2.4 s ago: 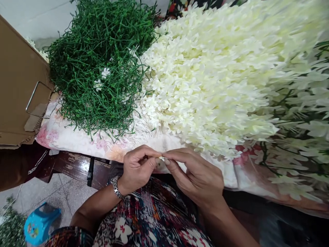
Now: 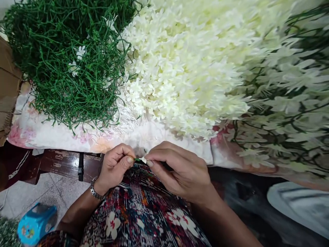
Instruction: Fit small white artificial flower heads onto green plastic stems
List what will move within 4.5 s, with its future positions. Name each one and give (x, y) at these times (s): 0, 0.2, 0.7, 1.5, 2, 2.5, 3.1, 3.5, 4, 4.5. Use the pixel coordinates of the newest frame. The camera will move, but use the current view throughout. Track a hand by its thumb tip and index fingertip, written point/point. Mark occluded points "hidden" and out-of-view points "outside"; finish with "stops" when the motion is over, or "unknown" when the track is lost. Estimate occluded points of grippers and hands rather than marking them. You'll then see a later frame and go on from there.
green plastic stem: (138, 159) (140, 159) (142, 157) (144, 153) (143, 153) (143, 155) (144, 154) (144, 155) (143, 154) (140, 159)
left hand: (131, 158)/(133, 161) (135, 157)/(136, 161) (140, 157)/(141, 161) (142, 153)/(144, 160) (142, 154)/(143, 159) (141, 156)/(142, 160) (142, 154)/(145, 161) (142, 155)/(146, 161) (142, 157)/(145, 160) (139, 160)/(143, 163)
right hand: (151, 164)/(146, 161) (154, 163)/(148, 161) (153, 161)/(148, 158) (152, 158)/(149, 157) (151, 160)/(147, 153) (155, 162)/(150, 158) (154, 160)/(147, 157) (153, 159)/(147, 158) (154, 160)/(147, 157) (155, 166)/(149, 160)

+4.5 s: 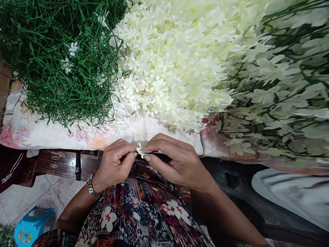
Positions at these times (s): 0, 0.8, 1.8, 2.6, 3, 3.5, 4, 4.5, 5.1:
small white artificial flower head: (140, 151) (142, 150) (140, 145) (140, 145) (125, 141) (119, 154) (119, 152) (112, 139) (124, 133)
green plastic stem: (136, 152) (139, 150) hidden hidden hidden hidden hidden (128, 141) (119, 144)
left hand: (135, 154)/(139, 157) (137, 152)/(141, 155) (135, 146)/(139, 151) (136, 146)/(138, 151) (125, 143)/(126, 146) (118, 157)/(116, 155) (137, 156)/(131, 154) (132, 139)/(131, 142) (145, 138)/(141, 136)
right hand: (150, 158)/(144, 153) (148, 152)/(144, 154) (145, 148)/(141, 149) (144, 146)/(141, 146) (151, 153)/(147, 141) (143, 155)/(139, 143) (134, 164)/(129, 163) (185, 118)/(188, 116) (172, 133)/(174, 130)

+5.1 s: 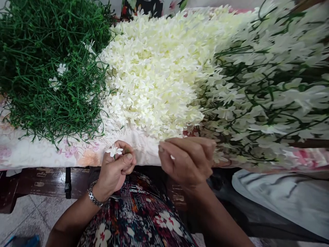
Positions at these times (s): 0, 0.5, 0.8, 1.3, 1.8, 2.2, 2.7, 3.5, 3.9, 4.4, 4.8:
small white artificial flower head: (114, 150) (91, 164) (86, 164) (97, 161) (101, 168) (112, 179) (106, 185) (112, 176) (116, 175) (119, 175) (121, 176)
green plastic stem: (110, 161) (104, 163) (104, 162) (103, 160) (102, 159) (111, 170) (113, 170) (124, 164) (125, 163) stops
small white artificial flower head: (161, 146) (112, 162) (104, 157) (113, 154) (117, 157) (120, 156) (125, 160) (129, 165) (128, 163) stops
left hand: (134, 154)/(130, 153) (109, 160)/(105, 160) (100, 157)/(98, 157) (109, 156)/(107, 156) (112, 158)/(112, 157) (116, 167)/(120, 163) (119, 169)/(121, 161) (119, 167)/(125, 164) (120, 168)/(126, 164) (121, 168)/(128, 165) (121, 169)/(128, 170)
right hand: (159, 148)/(160, 146) (124, 159)/(121, 154) (120, 144)/(121, 147) (135, 149)/(136, 147) (129, 160)/(124, 159) (126, 159)/(123, 161) (130, 162)/(126, 163) (136, 168)/(134, 171) (134, 166)/(131, 168) stops

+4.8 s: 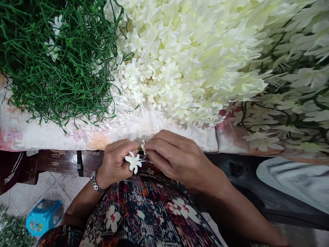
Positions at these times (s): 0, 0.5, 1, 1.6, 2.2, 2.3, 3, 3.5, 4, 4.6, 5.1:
small white artificial flower head: (134, 162) (137, 161) (128, 156) (133, 158) (134, 154) (133, 154) (121, 152) (122, 150) (131, 150) stops
green plastic stem: (140, 148) hidden hidden hidden hidden hidden (130, 148) hidden hidden hidden (135, 145)
left hand: (133, 154)/(141, 155) (130, 156)/(139, 156) (134, 152)/(138, 153) (132, 154)/(139, 156) (131, 154)/(138, 155) (131, 154)/(138, 154) (134, 149)/(135, 151) (142, 150)/(138, 150) (139, 148)/(140, 153) (132, 150)/(138, 154) (136, 149)/(140, 149)
right hand: (149, 151)/(147, 153) (148, 149)/(144, 151) (151, 152)/(147, 149) (150, 152)/(146, 153) (146, 148)/(144, 150) (146, 148)/(144, 150) (152, 150)/(145, 146) (156, 149)/(146, 145) (148, 144)/(144, 147) (146, 145)/(142, 147) (150, 145)/(144, 145)

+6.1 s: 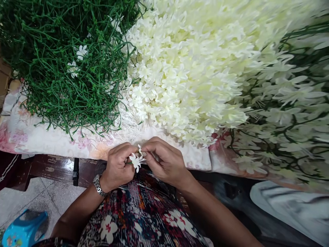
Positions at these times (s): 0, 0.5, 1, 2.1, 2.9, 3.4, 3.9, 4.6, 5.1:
small white artificial flower head: (136, 161) (313, 138) hidden hidden hidden hidden hidden hidden hidden
thin white plastic stamen: hidden hidden hidden (145, 150) (169, 154) (204, 149) (200, 149) (173, 159) (161, 154)
small white artificial flower head: hidden hidden hidden hidden hidden hidden hidden (167, 158) (157, 155)
left hand: (132, 159)/(139, 160) (139, 161)/(142, 137) (123, 147)/(133, 141) (141, 154)/(148, 145) (169, 155)/(186, 149) (184, 128)/(184, 126) (178, 127)/(176, 130) (154, 159)/(170, 159) (150, 158)/(157, 151)

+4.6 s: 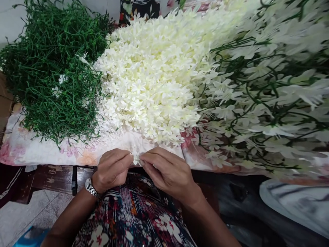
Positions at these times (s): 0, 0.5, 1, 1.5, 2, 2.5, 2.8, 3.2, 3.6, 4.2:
thin white plastic stamen: (139, 159) (131, 155) hidden hidden hidden hidden hidden hidden hidden hidden
small white artificial flower head: (135, 158) (129, 157) (125, 157) (135, 152) (134, 153) (132, 155) (131, 155) (130, 155) (128, 160) (123, 169)
green plastic stem: hidden hidden hidden hidden hidden (93, 166) (109, 162) (109, 152) (113, 162) (119, 176)
left hand: (126, 161)/(135, 159) (124, 160)/(128, 153) (121, 161)/(125, 148) (77, 144)/(78, 140) (72, 146)/(77, 148) (86, 164)/(87, 165) (106, 164)/(107, 161) (106, 163)/(106, 160) (111, 166)/(118, 157) (117, 166)/(122, 162)
right hand: (146, 164)/(139, 161) (135, 162)/(129, 160) (131, 157)/(128, 158) (135, 153)/(136, 151) (134, 156)/(134, 153) (133, 155)/(132, 154) (132, 155)/(131, 155) (131, 155)/(131, 156) (130, 160)/(129, 162) (126, 169)/(124, 171)

